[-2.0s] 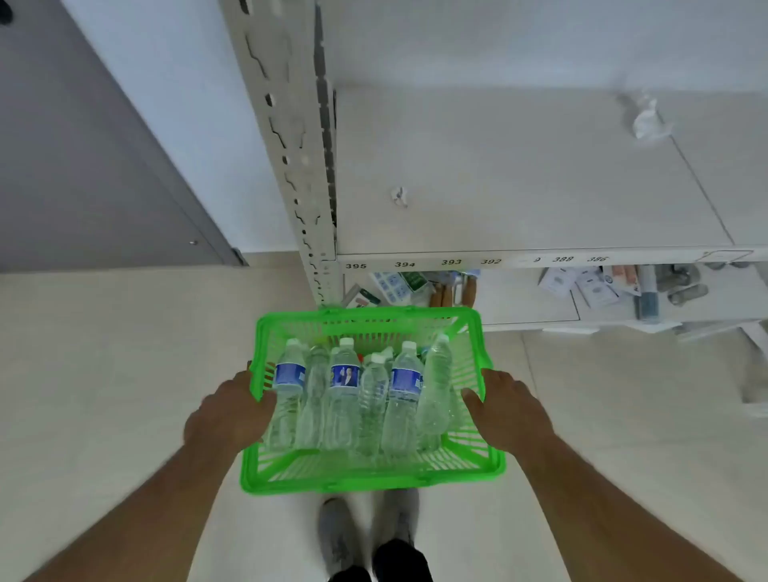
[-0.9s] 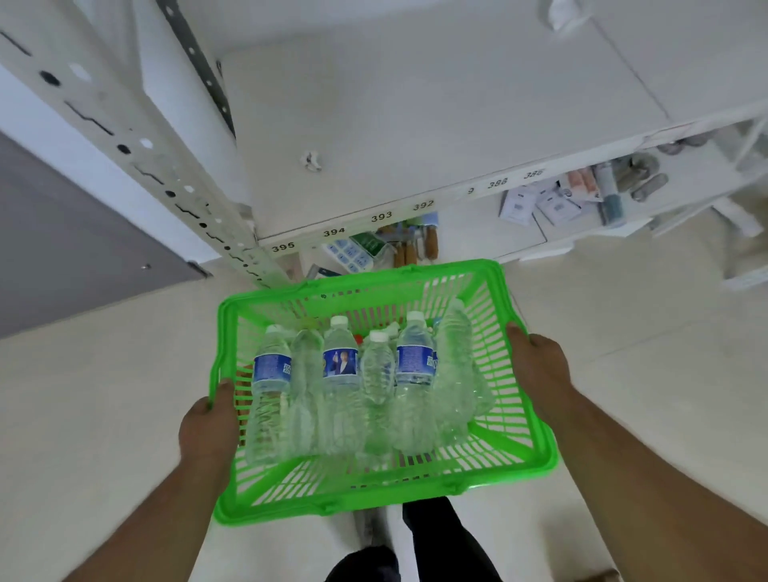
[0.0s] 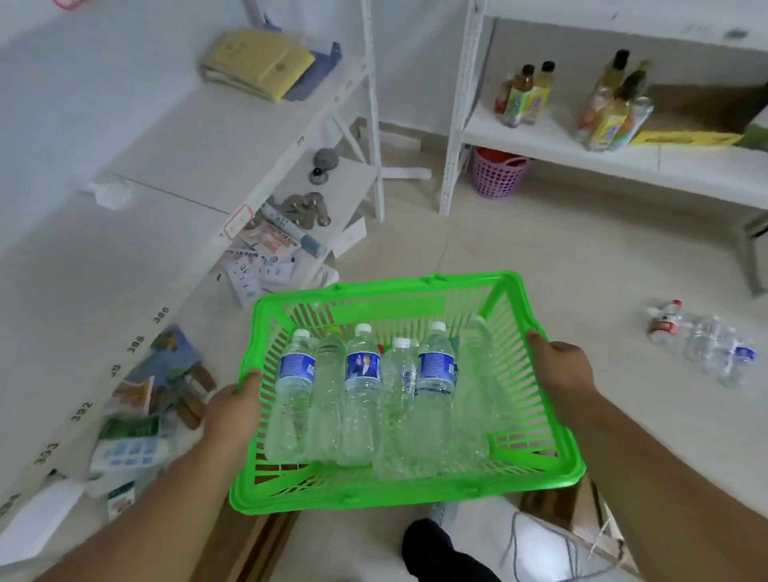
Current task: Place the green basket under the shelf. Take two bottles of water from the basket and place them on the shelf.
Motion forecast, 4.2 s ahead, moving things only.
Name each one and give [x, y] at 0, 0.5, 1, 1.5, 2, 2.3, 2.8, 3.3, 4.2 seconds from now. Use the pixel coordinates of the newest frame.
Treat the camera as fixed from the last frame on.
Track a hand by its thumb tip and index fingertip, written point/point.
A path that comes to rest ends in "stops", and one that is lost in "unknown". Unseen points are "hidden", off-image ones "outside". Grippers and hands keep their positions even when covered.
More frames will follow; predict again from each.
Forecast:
green plastic shopping basket: [402, 391] [485, 280] [501, 209] [516, 177] [498, 195] [489, 213] [487, 223] stops
water bottle with blue label: [292, 396] [393, 260] [429, 183] [456, 158] [451, 179] [449, 198] [451, 212] [457, 203] [450, 214]
water bottle with blue portrait label: [360, 394] [449, 275] [472, 202] [492, 172] [479, 190] [473, 208] [473, 220] [476, 210] [473, 218]
unlabeled clear bottle with white cap: [397, 407] [483, 283] [498, 201] [518, 162] [497, 180] [489, 200] [487, 212] [488, 195] [488, 195]
water bottle with blue label: [434, 391] [519, 276] [530, 193] [544, 151] [515, 169] [504, 191] [499, 204] [499, 182] [499, 182]
clear bottle with yellow-green cap: [328, 395] [422, 268] [450, 194] [474, 165] [465, 184] [461, 203] [462, 216] [466, 206] [466, 206]
larger unlabeled clear water bottle: [478, 384] [553, 291] [556, 224] [561, 186] [531, 200] [519, 217] [514, 228] stops
left hand: [254, 366]/[258, 395] [369, 233]/[364, 256] [413, 163]/[407, 183] [442, 144]/[434, 160] [441, 173]/[436, 179] [443, 193]/[436, 200] [443, 209]/[440, 214] [450, 201]/[444, 196] [454, 223]/[444, 221]
right hand: [531, 330]/[532, 366] [621, 256]/[611, 287] [617, 201]/[605, 227] [609, 169]/[599, 189] [564, 197]/[560, 205] [546, 216]/[544, 223] [538, 228]/[537, 234] [523, 216]/[533, 217] [468, 224]/[472, 232]

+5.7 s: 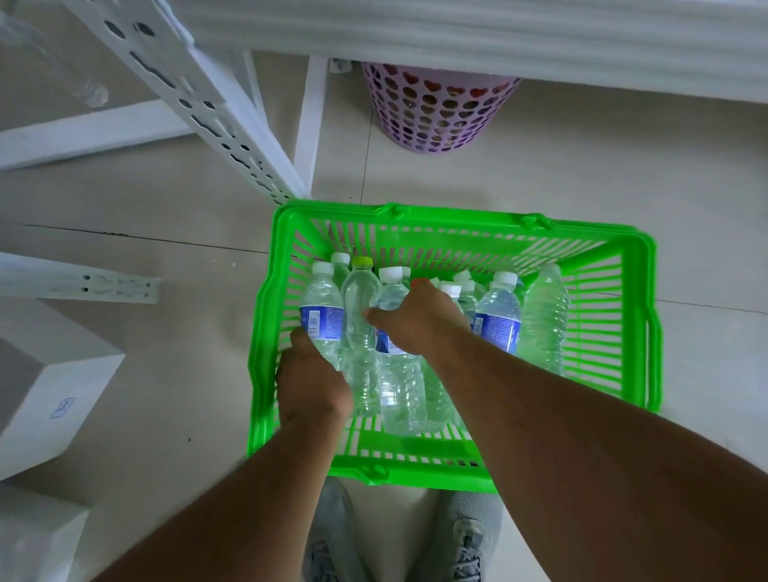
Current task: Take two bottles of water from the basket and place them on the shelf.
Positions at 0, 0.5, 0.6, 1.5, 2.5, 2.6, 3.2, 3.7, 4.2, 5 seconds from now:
water bottle with blue label: [322, 332] [323, 333] [322, 334] [337, 358] hidden hidden hidden hidden hidden hidden
water bottle with blue portrait label: [397, 350] [400, 353] [397, 357] [429, 341] hidden hidden hidden hidden hidden hidden
left hand: [334, 374]/[301, 336] [341, 376]/[312, 339] [341, 378]/[305, 338] [354, 426]/[327, 367] unknown
right hand: [365, 308]/[418, 292] [370, 311]/[419, 286] [367, 312]/[415, 298] [408, 292]/[447, 285] unknown

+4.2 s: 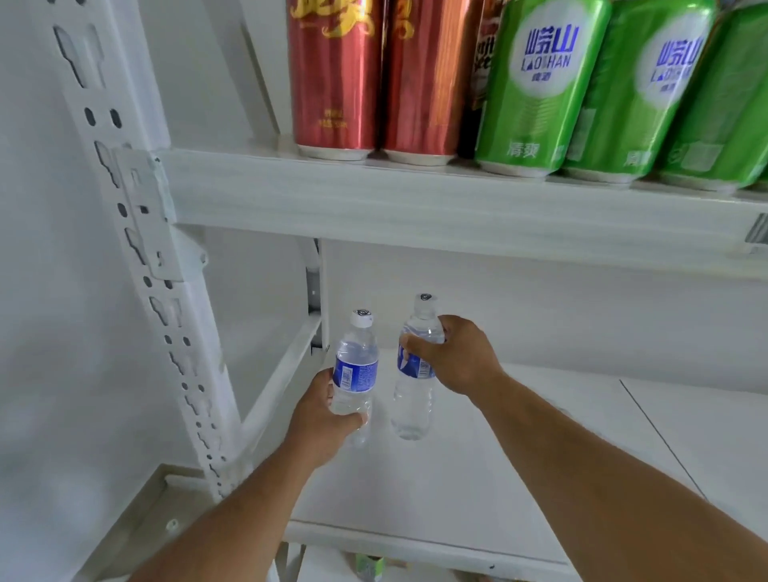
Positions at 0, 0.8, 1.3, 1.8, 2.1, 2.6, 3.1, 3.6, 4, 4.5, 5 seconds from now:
water bottle with blue label: [354, 378] [358, 330] [355, 330] stops
water bottle with blue portrait label: [418, 367] [398, 328] [398, 331] [392, 326] stops
left hand: [369, 416]/[349, 375] [367, 358]/[355, 331] [368, 357]/[351, 335] [366, 347]/[349, 327] [364, 359]/[340, 338] [354, 412]/[344, 370] [381, 537]/[376, 455] outside outside outside outside
right hand: [404, 337]/[419, 338] [387, 305]/[405, 303] [380, 344]/[396, 333] [383, 345]/[396, 330] [384, 357]/[403, 349] [378, 407]/[404, 379] [411, 548]/[436, 492] outside outside outside outside

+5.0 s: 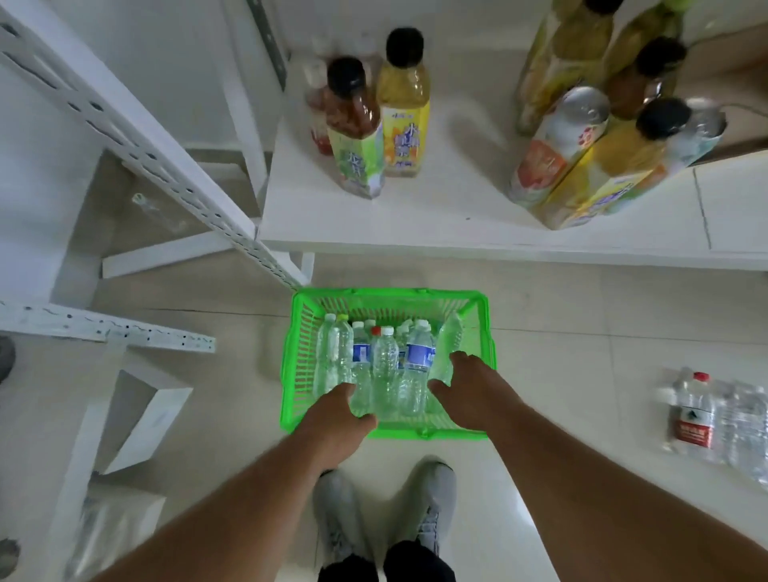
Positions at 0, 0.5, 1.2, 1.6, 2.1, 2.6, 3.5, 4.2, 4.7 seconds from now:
unlabeled clear bottle with white cap: [385, 370] [383, 365] [383, 363] [361, 351] [226, 333] hidden hidden outside outside
water bottle with blue label: [416, 367] [413, 365] [412, 366] [413, 334] [421, 226] hidden hidden hidden outside
left hand: [376, 416]/[352, 384] [386, 388]/[364, 369] [391, 382]/[369, 380] [375, 375]/[351, 372] [204, 467]/[169, 356] unknown
right hand: [430, 379]/[453, 362] [407, 352]/[420, 357] [399, 347]/[422, 352] [401, 313]/[417, 306] unknown

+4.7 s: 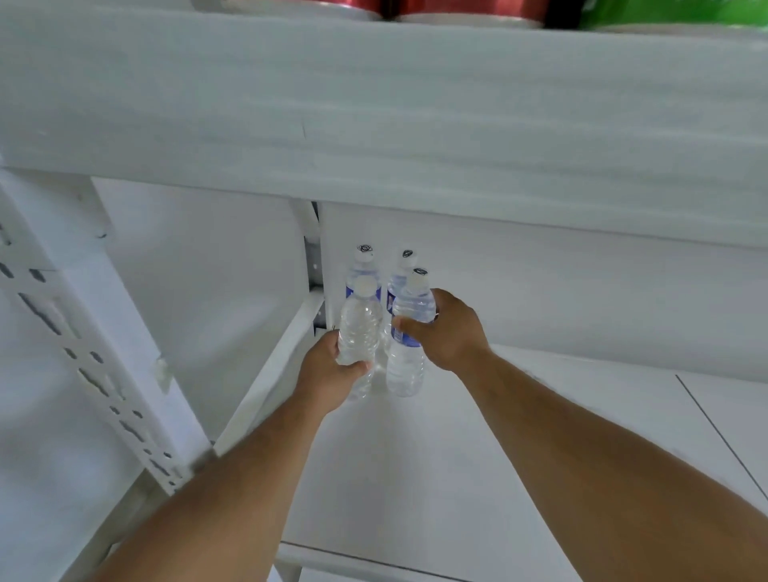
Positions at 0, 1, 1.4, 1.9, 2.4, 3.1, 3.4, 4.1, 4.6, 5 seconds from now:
unlabeled clear bottle with white cap: [359, 335] [359, 326] [363, 306] stops
water bottle with blue label: [410, 332] [400, 332] [398, 316] stops
left hand: [369, 363]/[359, 341] [369, 354]/[354, 329] [366, 388]/[344, 350] [345, 534]/[343, 454] outside outside outside outside outside outside
right hand: [396, 318]/[414, 309] [389, 338]/[410, 323] [399, 362]/[430, 344] [389, 520]/[419, 453] outside outside outside outside outside outside

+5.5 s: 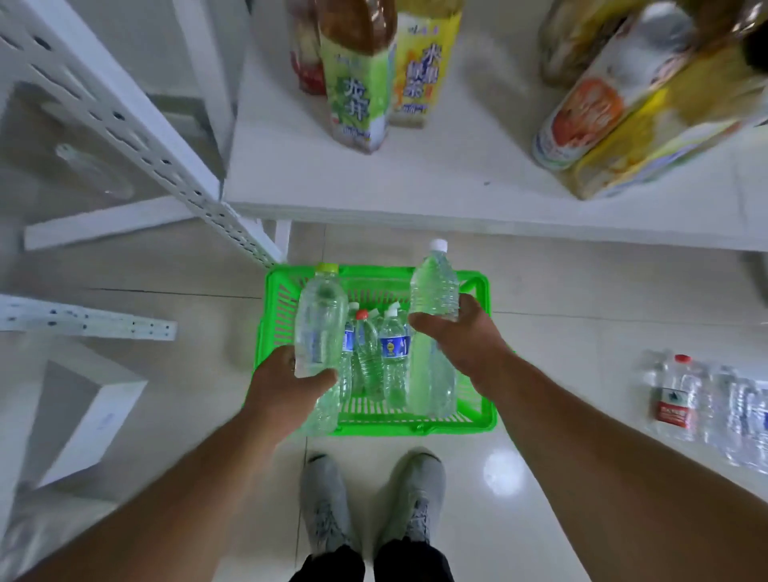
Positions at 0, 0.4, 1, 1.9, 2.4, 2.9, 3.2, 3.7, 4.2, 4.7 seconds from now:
clear bottle with yellow-green cap: [320, 346] [264, 304] hidden hidden hidden hidden hidden hidden hidden hidden
left hand: [335, 368]/[313, 374] [300, 472]/[238, 386] unknown

